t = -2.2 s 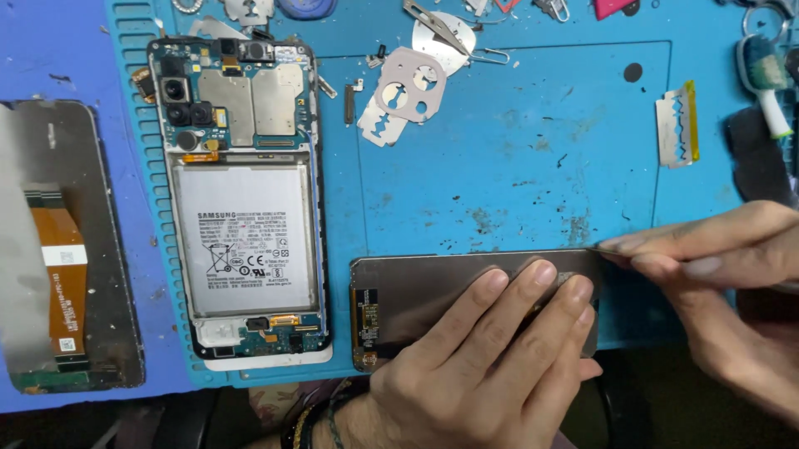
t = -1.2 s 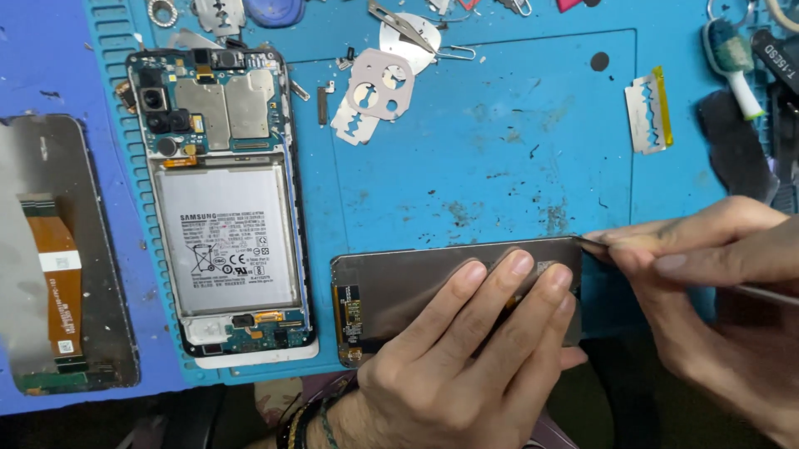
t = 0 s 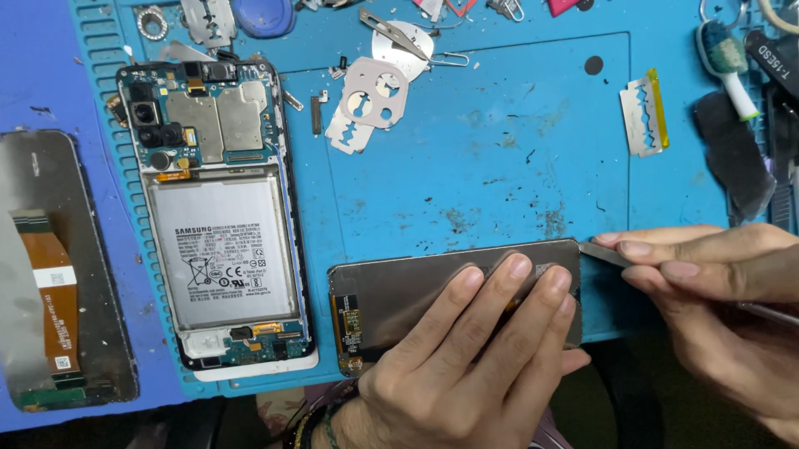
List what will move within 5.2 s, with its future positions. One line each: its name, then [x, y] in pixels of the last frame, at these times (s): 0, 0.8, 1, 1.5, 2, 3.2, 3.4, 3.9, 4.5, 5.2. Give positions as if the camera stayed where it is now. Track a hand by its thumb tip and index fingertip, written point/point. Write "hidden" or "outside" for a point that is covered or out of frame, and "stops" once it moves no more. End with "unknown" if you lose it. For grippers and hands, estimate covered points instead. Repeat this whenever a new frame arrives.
metal craft knife: [699, 291] [698, 276] [693, 275] [698, 275] [699, 274] [707, 241] [707, 239] [706, 248] [685, 264] [685, 264]
right hand: [640, 277]/[677, 263] [644, 256]/[640, 270] [632, 258]/[672, 264] [638, 253]/[659, 270] [644, 252]/[666, 266] [651, 242]/[635, 249] [652, 251]/[661, 236] [640, 265]/[654, 246] [619, 270]/[646, 267] [615, 266]/[655, 253]

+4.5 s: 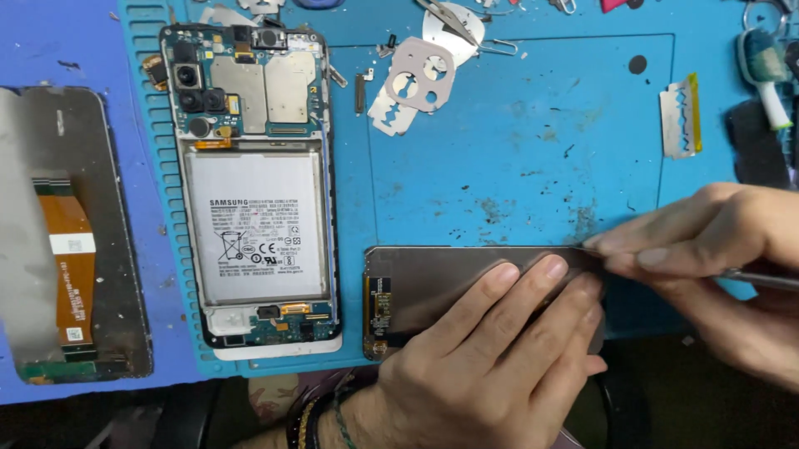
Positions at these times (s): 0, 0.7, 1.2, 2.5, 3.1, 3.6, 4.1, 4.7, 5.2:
metal craft knife: [705, 269] [707, 269] [719, 264] [725, 260] [730, 265] [751, 263] [747, 265] [732, 270] [739, 262]
left hand: [591, 339]/[587, 301] [593, 342]/[588, 306] [598, 350]/[595, 308] [598, 352]/[596, 308] [600, 354]/[598, 312] [600, 349]/[598, 312] [605, 341]/[601, 310] [597, 338]/[598, 304] [593, 333]/[594, 304]
right hand: [637, 273]/[667, 271] [634, 269]/[677, 258] [655, 267]/[671, 274] [643, 269]/[653, 256] [644, 270]/[660, 264] [706, 262]/[685, 235] [681, 265]/[658, 255] [690, 268]/[683, 265] [679, 251]/[667, 257]

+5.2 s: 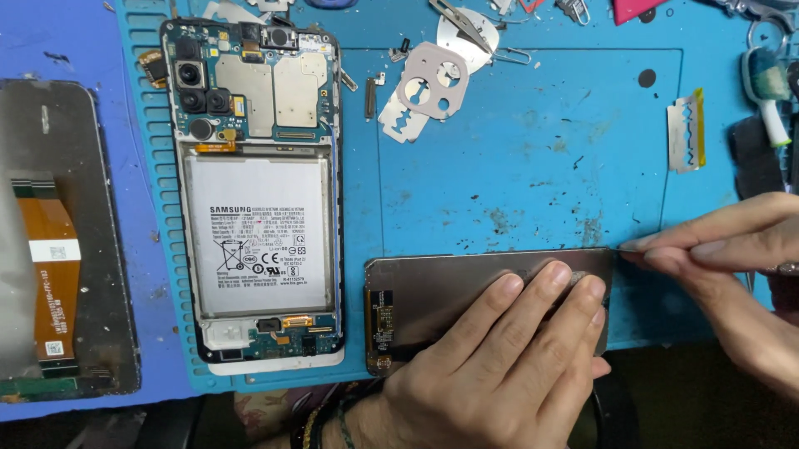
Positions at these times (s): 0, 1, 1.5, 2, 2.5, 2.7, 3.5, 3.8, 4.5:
left hand: [592, 336]/[594, 307] [592, 338]/[596, 309] [596, 339]/[596, 311] [592, 343]/[593, 315] [592, 348]/[593, 317] [598, 349]/[597, 316] [600, 351]/[599, 316] [599, 353]/[598, 317] [601, 346]/[598, 313]
right hand: [667, 253]/[656, 258] [669, 268]/[681, 259] [662, 271]/[663, 274] [683, 249]/[669, 255] [653, 261]/[642, 269] [650, 260]/[641, 268] [651, 262]/[633, 258] [659, 264]/[650, 272] [666, 254]/[647, 256]

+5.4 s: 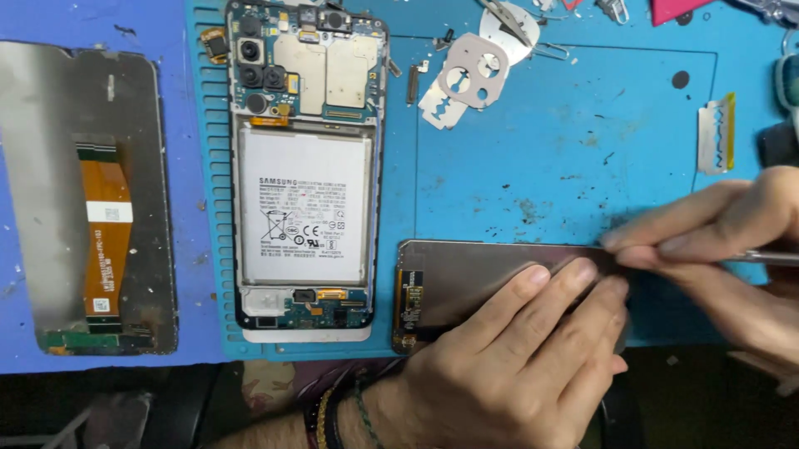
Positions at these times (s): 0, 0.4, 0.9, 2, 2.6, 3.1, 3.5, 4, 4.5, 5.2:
metal craft knife: [722, 254] [720, 252] [720, 245] [689, 259] [659, 264] [710, 256] [725, 258] [682, 263] [687, 262] [701, 264]
left hand: [613, 341]/[615, 301] [619, 340]/[617, 301] [612, 341]/[603, 314] [593, 342]/[592, 325] [584, 341]/[579, 326] [599, 346]/[594, 309] [602, 349]/[598, 306] [585, 345]/[579, 333] [585, 342]/[579, 330] [591, 345]/[584, 328]
right hand: [641, 265]/[664, 257] [647, 261]/[648, 252] [651, 261]/[646, 254] [615, 270]/[639, 276] [580, 267]/[635, 259] [653, 257]/[662, 270] [676, 261]/[683, 265] [595, 272]/[634, 271] [621, 262]/[655, 270] [652, 265]/[681, 274]

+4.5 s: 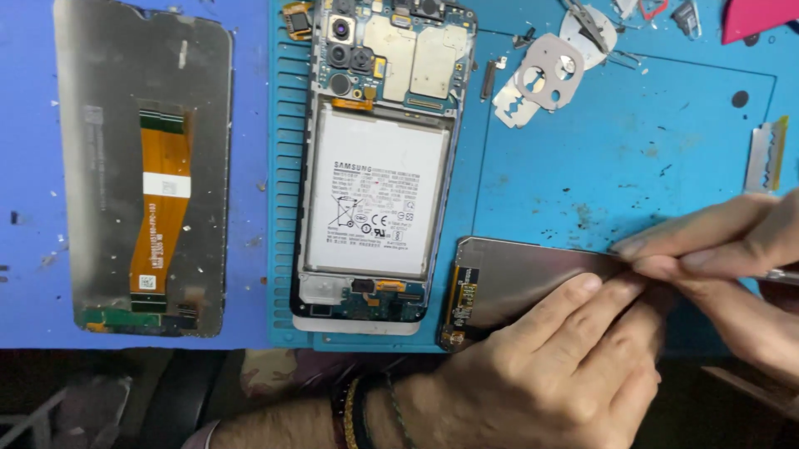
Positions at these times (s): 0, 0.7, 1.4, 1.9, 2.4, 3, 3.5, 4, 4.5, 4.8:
metal craft knife: [724, 268] [729, 271] [707, 269] [712, 273] [722, 276] [714, 279] [697, 286] [687, 273] stops
phone display panel with dark metallic back: [559, 307] [555, 305] [555, 306] [560, 307] [568, 309] [594, 303] [585, 307] stops
left hand: [641, 339]/[633, 328] [646, 342]/[636, 326] [636, 335]/[627, 330] [636, 337]/[630, 328] [648, 341]/[646, 326] [653, 390]/[624, 344] [596, 343]/[574, 343] [586, 339]/[565, 346] stops
right hand: [655, 265]/[692, 274] [679, 270]/[709, 280] [641, 273]/[677, 271] [651, 271]/[697, 261] [660, 275]/[668, 280] [639, 273]/[661, 277] [643, 278]/[658, 291] [618, 275]/[661, 272] [618, 279]/[660, 272] [619, 274]/[668, 265]

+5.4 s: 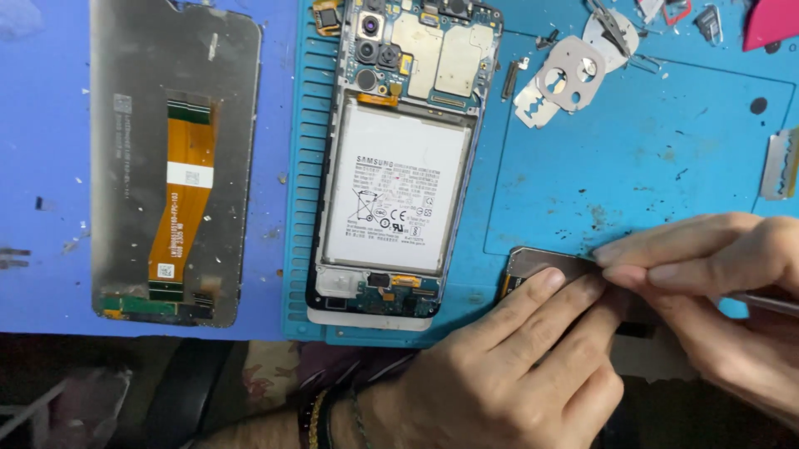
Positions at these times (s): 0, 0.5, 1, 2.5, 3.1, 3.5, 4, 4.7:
metal craft knife: [712, 289] [708, 290] [721, 283] [711, 280] [708, 284] [706, 281] [692, 281] [706, 282]
left hand: [606, 349]/[591, 349] [608, 353]/[591, 352] [612, 352]/[594, 353] [624, 348]/[603, 352] [618, 344]/[599, 349] [614, 344]/[595, 351] stops
right hand: [633, 284]/[673, 295] [630, 287]/[690, 280] [642, 269]/[681, 295] [666, 266]/[655, 274] [666, 278]/[668, 296] [659, 285]/[649, 288] [633, 295]/[667, 269] [650, 281]/[660, 278]

